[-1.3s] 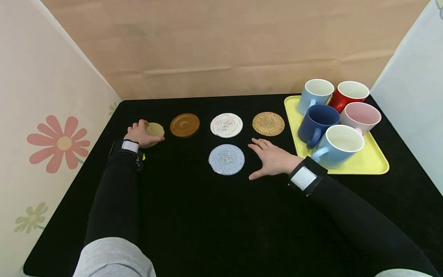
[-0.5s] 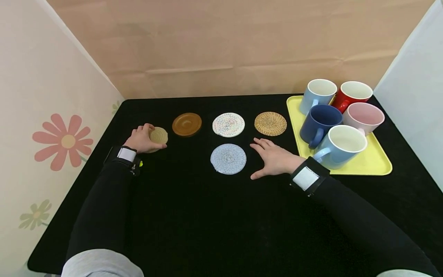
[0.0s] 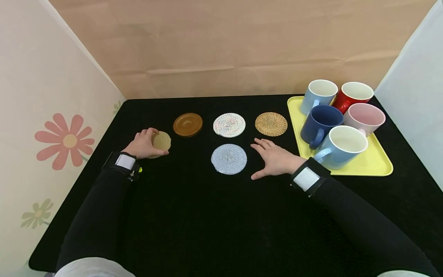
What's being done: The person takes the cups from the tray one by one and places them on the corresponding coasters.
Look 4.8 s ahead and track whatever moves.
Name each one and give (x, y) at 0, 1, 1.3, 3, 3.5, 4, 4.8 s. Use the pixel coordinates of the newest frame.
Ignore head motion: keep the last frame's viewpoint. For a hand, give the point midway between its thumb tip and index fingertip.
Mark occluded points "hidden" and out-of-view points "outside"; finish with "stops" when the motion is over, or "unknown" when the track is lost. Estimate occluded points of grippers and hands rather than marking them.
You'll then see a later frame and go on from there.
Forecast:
tan woven coaster: (159, 142) (167, 151) (172, 152) (185, 160) stops
left hand: (164, 142) (173, 151) (178, 153) (194, 162) (195, 162) (195, 162) (206, 146)

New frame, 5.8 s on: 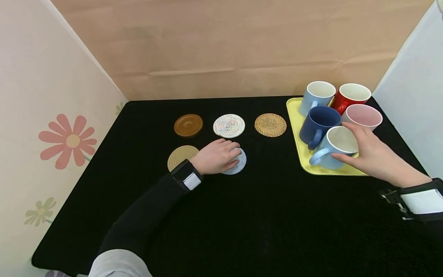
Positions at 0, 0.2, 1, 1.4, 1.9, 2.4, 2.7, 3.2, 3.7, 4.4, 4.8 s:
light blue mug: (336, 148) (332, 149) (324, 149) (325, 149) (327, 149) (326, 150) (326, 150) (318, 154) (267, 148) (220, 135) (200, 121)
left hand: (243, 159) (242, 159) (278, 146) (310, 145) (315, 157) (311, 156) (311, 157) (301, 163) (254, 162) (211, 148) (194, 134)
right hand: (345, 142) (341, 142) (331, 145) (336, 162) (342, 177) (340, 174) (337, 169) (343, 179) (344, 179) (318, 175) (315, 175)

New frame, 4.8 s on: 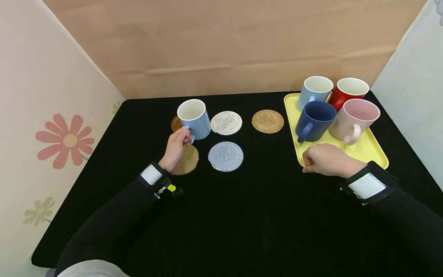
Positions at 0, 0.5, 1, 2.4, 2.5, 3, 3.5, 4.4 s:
light blue mug: (195, 119) (183, 112) stops
left hand: (190, 132) (182, 123) (181, 120) (181, 123) (181, 123) (180, 121) (164, 118) (268, 127)
right hand: (312, 171) (311, 171) (312, 171) (311, 171) (311, 171) (311, 170) (312, 171) (334, 175)

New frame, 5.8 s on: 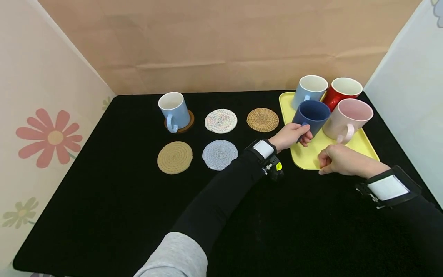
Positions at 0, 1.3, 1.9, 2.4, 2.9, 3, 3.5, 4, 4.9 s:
dark blue mug: (311, 118) (298, 113) (251, 111) (221, 106) (217, 104) (218, 105) (219, 107) stops
left hand: (317, 132) (299, 129) (253, 127) (226, 119) (223, 115) (224, 116) (226, 118) (227, 117) (230, 118)

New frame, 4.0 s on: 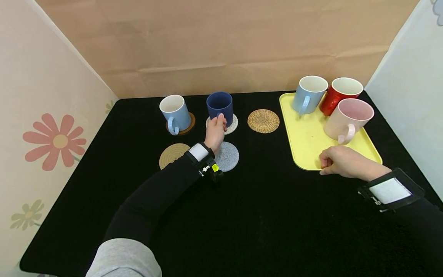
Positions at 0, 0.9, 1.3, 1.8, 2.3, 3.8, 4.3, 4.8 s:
left hand: (228, 118) (230, 120) (227, 130) (257, 151) (264, 134) (263, 139) unknown

